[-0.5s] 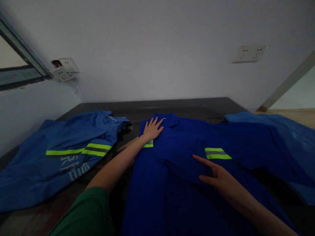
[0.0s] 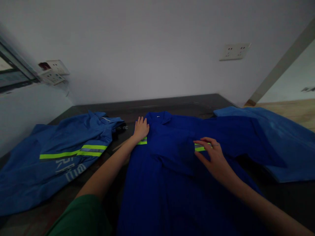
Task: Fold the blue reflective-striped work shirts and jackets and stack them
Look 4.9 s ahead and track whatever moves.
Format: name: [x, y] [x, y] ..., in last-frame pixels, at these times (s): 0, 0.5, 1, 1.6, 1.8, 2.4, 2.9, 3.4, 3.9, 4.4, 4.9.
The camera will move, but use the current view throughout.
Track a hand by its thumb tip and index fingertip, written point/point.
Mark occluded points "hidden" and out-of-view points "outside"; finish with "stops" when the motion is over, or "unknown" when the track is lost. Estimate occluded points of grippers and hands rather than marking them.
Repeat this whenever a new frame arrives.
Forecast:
royal blue work shirt with reflective stripes: [177, 170] [178, 171] [180, 181] [179, 187] [180, 188] [178, 187] [179, 186] [181, 185] [187, 193] [201, 202] [189, 199]
left hand: [149, 124]/[147, 118] [146, 122]/[142, 116] [150, 146]/[155, 140] [151, 148]/[156, 145] [152, 160]/[154, 156] [153, 162]/[156, 160] [159, 162]/[165, 152] [165, 162]/[170, 150] [173, 159]/[173, 143] [255, 156]/[272, 150] [255, 149]/[257, 145]
right hand: [193, 152]/[190, 143] [184, 147]/[183, 138] [157, 163]/[153, 160] [158, 162]/[155, 155] [159, 162]/[155, 156] [159, 164]/[160, 164] [174, 181]/[166, 170] [201, 205]/[189, 187] outside outside unknown

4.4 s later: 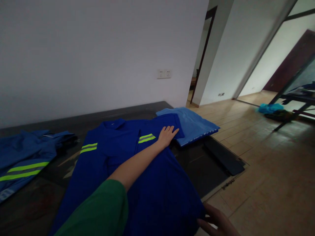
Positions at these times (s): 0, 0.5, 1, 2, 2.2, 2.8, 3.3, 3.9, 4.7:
royal blue work shirt with reflective stripes: [135, 174] [135, 180] [105, 207] [110, 187] [111, 175] [115, 171] [115, 172] [110, 176] [106, 188]
left hand: [171, 135]/[178, 130] [171, 131]/[173, 129] [101, 135]/[100, 131] [99, 141]/[103, 135] [87, 142]/[89, 136] [80, 152]/[79, 139] [81, 151]/[84, 143] [77, 150]/[77, 139] [106, 161]/[109, 152]

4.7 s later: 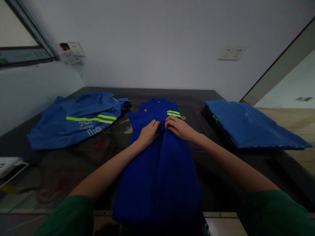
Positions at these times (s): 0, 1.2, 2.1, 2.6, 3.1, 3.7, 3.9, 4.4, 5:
royal blue work shirt with reflective stripes: [158, 154] [159, 154] [157, 153] [158, 153] [158, 150] [159, 148] [159, 145] [159, 143] [159, 141]
left hand: [158, 133]/[160, 126] [158, 139]/[160, 135] [140, 123]/[140, 116] [140, 116]/[139, 110] [139, 116]/[139, 110] [174, 145]/[176, 134] [172, 145]/[175, 134] stops
right hand: [168, 127]/[165, 129] [164, 122]/[162, 124] [159, 128]/[159, 129] [159, 134]/[156, 128] [156, 136]/[155, 126] [170, 110]/[172, 107] [171, 110]/[173, 107] [172, 103]/[172, 103] [173, 103]/[174, 104]

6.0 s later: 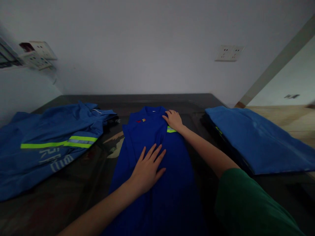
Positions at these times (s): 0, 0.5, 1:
royal blue work shirt with reflective stripes: [155, 165] [152, 181] [154, 207]
left hand: [165, 167]/[167, 151] [158, 163]/[163, 151] [169, 200]/[173, 180]
right hand: [164, 115]/[166, 112] [176, 130]/[173, 129] [202, 233]/[195, 212]

